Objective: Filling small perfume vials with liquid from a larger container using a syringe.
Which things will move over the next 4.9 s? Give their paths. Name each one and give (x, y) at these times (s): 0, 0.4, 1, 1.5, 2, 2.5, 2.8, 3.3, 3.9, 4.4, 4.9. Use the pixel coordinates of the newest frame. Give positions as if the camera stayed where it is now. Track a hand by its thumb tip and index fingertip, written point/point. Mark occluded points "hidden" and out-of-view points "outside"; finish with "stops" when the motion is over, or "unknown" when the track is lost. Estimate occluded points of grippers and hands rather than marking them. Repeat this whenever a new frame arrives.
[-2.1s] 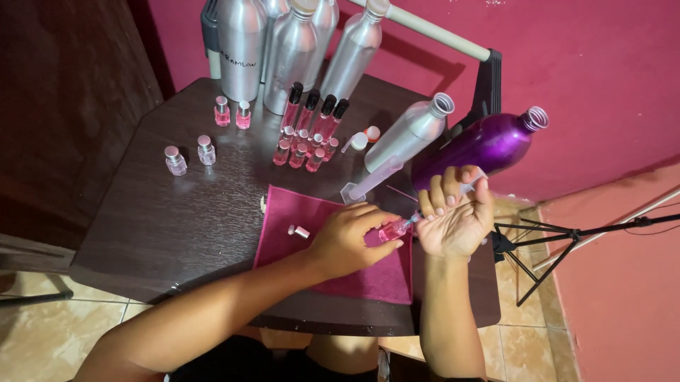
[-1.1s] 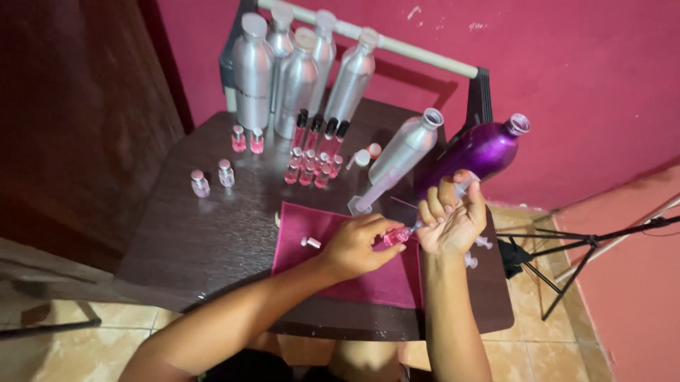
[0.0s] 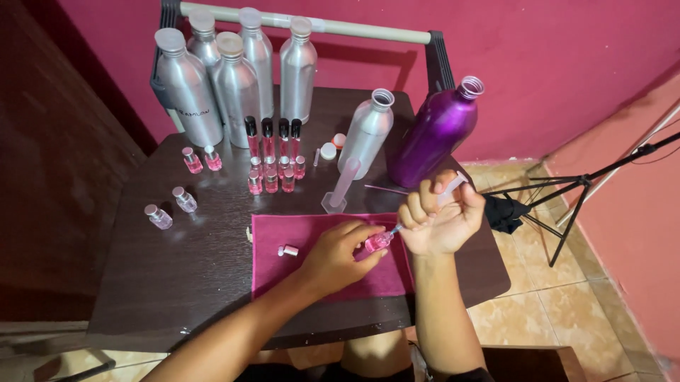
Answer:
clear plastic syringe with needle: (429, 204) (451, 207) (452, 211) (452, 209) (449, 209) (446, 208) (451, 209) (452, 209) (442, 202) (430, 203) (429, 201)
right hand: (471, 186)/(443, 189) (504, 187)/(468, 204) (505, 190)/(473, 211) (501, 189)/(473, 209) (495, 186)/(470, 207) (490, 183)/(467, 203) (500, 184)/(476, 202) (497, 185)/(477, 202) (484, 183)/(458, 183) (464, 184)/(441, 178) (461, 182)/(440, 166)

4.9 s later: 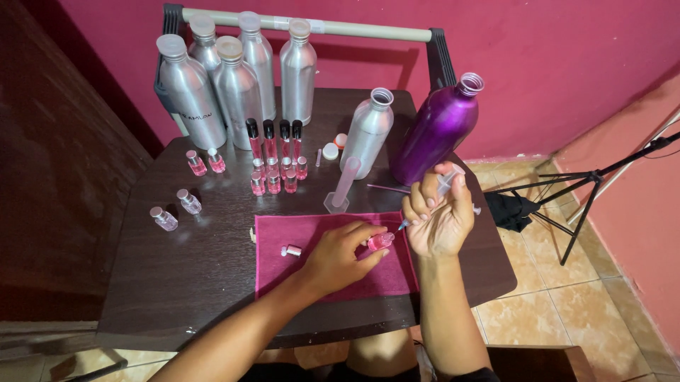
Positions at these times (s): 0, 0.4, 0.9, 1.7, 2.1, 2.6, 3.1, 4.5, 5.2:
clear plastic syringe with needle: (430, 199) (431, 201) (430, 203) (427, 205) (449, 207) (460, 209) (460, 210) (450, 210) (430, 201)
right hand: (462, 180)/(440, 165) (464, 180)/(442, 166) (463, 181)/(438, 175) (465, 183)/(436, 190) (500, 185)/(467, 202) (513, 189)/(483, 208) (514, 190)/(486, 210) (503, 193)/(473, 203) (461, 183)/(438, 178)

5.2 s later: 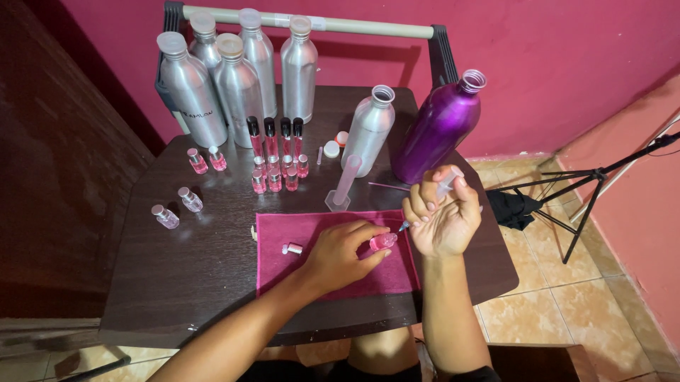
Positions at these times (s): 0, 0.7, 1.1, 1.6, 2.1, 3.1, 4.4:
clear plastic syringe with needle: (431, 199) (426, 204) (426, 206) (426, 207) (441, 208) (464, 210) (463, 211)
right hand: (462, 181)/(439, 176) (451, 185)/(429, 179) (454, 185)/(432, 184) (456, 187)/(433, 188) (496, 188)/(454, 200) (517, 193)/(485, 211) (512, 194)/(486, 212)

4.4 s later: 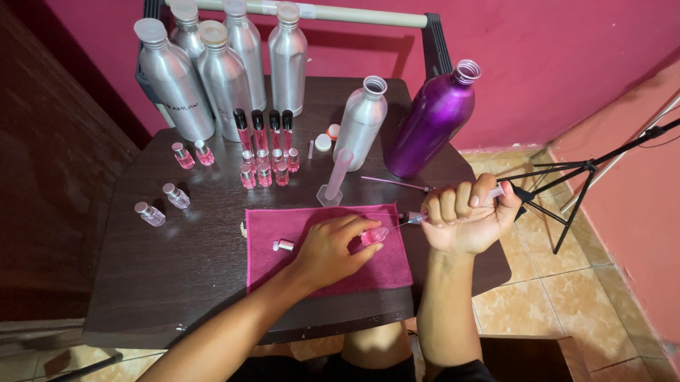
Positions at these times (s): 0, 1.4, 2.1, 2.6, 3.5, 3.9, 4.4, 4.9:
clear plastic syringe with needle: (457, 207) (455, 207) (453, 207) (440, 198) (447, 199) (436, 200) (427, 204) (436, 206)
right hand: (507, 189)/(480, 208) (502, 187)/(480, 205) (502, 189)/(477, 203) (488, 178)/(458, 171) (489, 186)/(471, 180) (475, 182)/(456, 177) (466, 185)/(442, 186) (491, 191)/(453, 196)

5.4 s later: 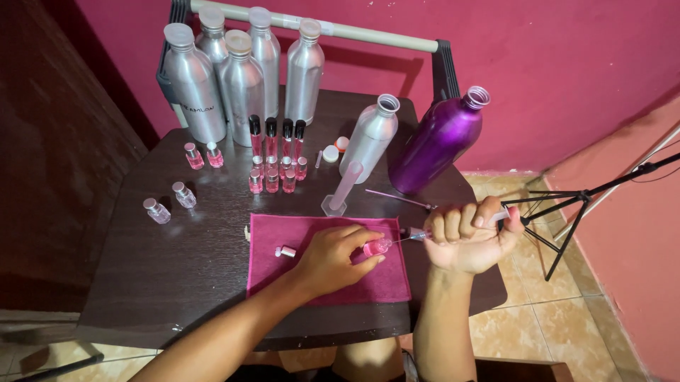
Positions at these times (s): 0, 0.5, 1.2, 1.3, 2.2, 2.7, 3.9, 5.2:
clear plastic syringe with needle: (462, 226) (465, 227) (453, 220) (449, 218) (435, 217) (434, 220) (432, 223) (462, 225)
right hand: (514, 213)/(483, 229) (516, 214)/(487, 229) (505, 209)/(477, 216) (495, 203)/(468, 206) (471, 201)/(452, 193) (469, 203)/(449, 194) (471, 207)/(445, 212) (517, 215)/(483, 229)

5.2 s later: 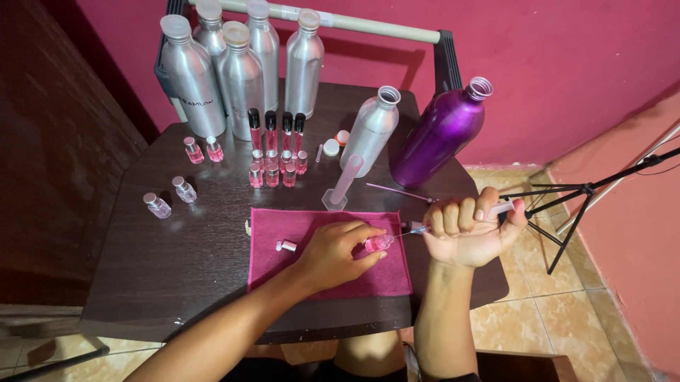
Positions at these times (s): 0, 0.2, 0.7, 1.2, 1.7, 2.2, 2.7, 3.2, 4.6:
clear plastic syringe with needle: (463, 219) (464, 219) (464, 219) (463, 219) (463, 219) (462, 220) (461, 221) (460, 223) (438, 212)
right hand: (520, 208)/(485, 222) (520, 209)/(485, 223) (520, 209)/(486, 225) (516, 208)/(485, 224) (515, 208)/(485, 224) (514, 208)/(485, 225) (512, 209)/(486, 225) (507, 209)/(484, 225) (472, 195)/(457, 183)

